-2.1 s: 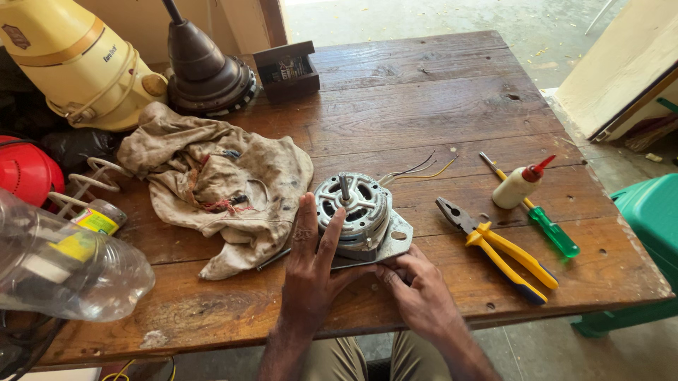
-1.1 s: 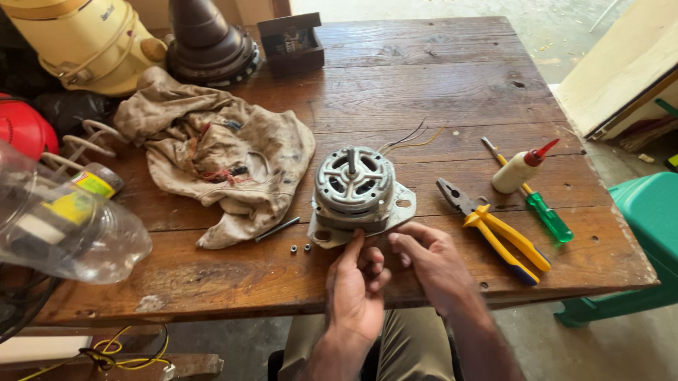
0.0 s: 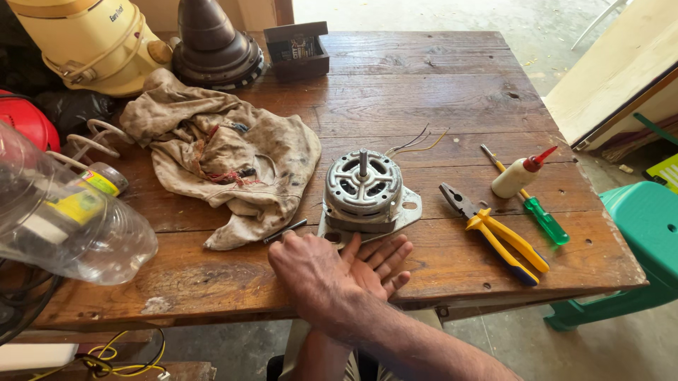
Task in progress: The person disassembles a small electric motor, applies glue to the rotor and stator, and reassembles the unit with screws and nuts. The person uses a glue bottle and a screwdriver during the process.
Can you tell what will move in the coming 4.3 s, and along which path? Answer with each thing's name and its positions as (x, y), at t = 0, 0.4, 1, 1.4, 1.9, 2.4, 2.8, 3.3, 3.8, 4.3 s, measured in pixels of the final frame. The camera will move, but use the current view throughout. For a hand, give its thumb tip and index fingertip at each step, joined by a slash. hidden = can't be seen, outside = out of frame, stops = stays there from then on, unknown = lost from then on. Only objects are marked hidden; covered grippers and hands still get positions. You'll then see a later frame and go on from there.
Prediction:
small silver electric motor: (364, 193) (363, 194) (364, 197) (363, 196) (363, 195) (362, 189) (359, 187) (349, 156) (345, 159) (349, 148)
small steel nut: hidden hidden (393, 208) (383, 206) (379, 204) (376, 201) (377, 201) (377, 180) (377, 162) (377, 147)
left hand: (343, 239)/(390, 233) (348, 240)/(393, 231) (348, 236)/(378, 237) (347, 237)/(378, 236) (348, 236)/(379, 237) (345, 236)/(376, 234) (347, 229)/(375, 229) (352, 177)/(375, 183) (350, 178)/(375, 182) (349, 182)/(373, 184)
right hand: (299, 264)/(299, 265) (308, 274)/(304, 265) (396, 224)/(398, 205) (382, 218)/(386, 201) (377, 213)/(386, 204) (376, 209)/(380, 196) (378, 209)/(384, 194) (375, 148)/(381, 144) (372, 150)/(375, 147) (370, 160)/(380, 142)

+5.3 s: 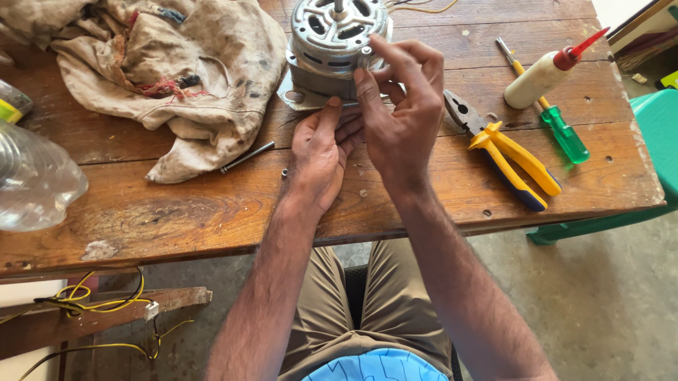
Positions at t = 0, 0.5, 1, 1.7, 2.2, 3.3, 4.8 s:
left hand: (333, 98)/(358, 101) (333, 101)/(359, 103) (329, 103)/(356, 104) (331, 103)/(357, 104) (332, 104)/(356, 106) (330, 103)/(352, 107) (254, 157)/(243, 152)
right hand: (358, 75)/(379, 47) (358, 90)/(382, 59) (366, 97)/(377, 72) (382, 107)/(374, 75) (377, 104)/(367, 86) (369, 112)/(369, 83) (365, 108)/(365, 98)

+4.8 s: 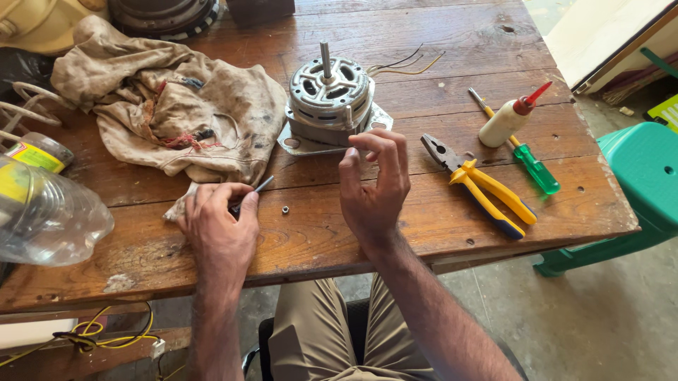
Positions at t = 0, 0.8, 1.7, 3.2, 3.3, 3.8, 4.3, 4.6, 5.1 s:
small silver electric motor: (329, 106) (329, 106) (329, 107) (325, 79) (329, 77) (326, 78) (327, 89) (328, 109) (324, 108)
long steel bolt: (255, 190) (381, 145) (387, 207) (357, 164) (352, 151) (338, 133) hidden hidden hidden
left hand: (257, 195)/(248, 190) (322, 176)/(307, 155) (252, 177)/(270, 150) (332, 118)/(309, 76) (335, 110)/(313, 68) (336, 118)/(312, 73) (338, 133)/(315, 95) (345, 169)/(322, 126) (279, 173)/(270, 164)
right hand: (353, 149)/(353, 140) (395, 110)/(388, 124) (389, 186)/(384, 192) (362, 180)/(365, 168) (356, 171)/(358, 160) (339, 144)/(340, 136) (343, 151)/(352, 139) (343, 163)/(349, 146) (376, 150)/(369, 133)

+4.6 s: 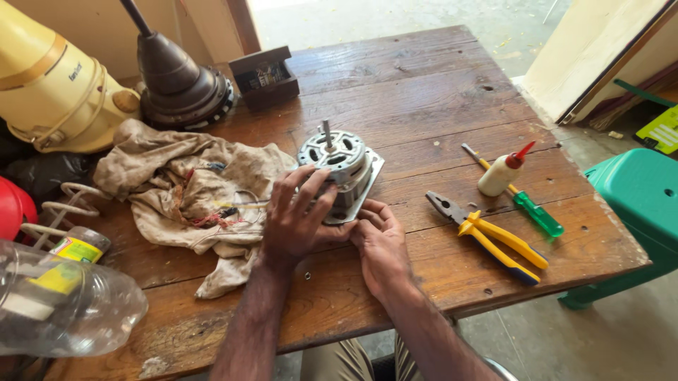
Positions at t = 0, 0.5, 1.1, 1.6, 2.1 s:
left hand: (358, 225)/(332, 188) (298, 237)/(288, 229) (327, 219)/(344, 220) (326, 223)/(350, 216) (270, 274)/(268, 265)
right hand: (354, 218)/(359, 201) (384, 204)/(375, 187) (396, 199)/(385, 185) (405, 202)/(394, 189) (349, 263)/(347, 255)

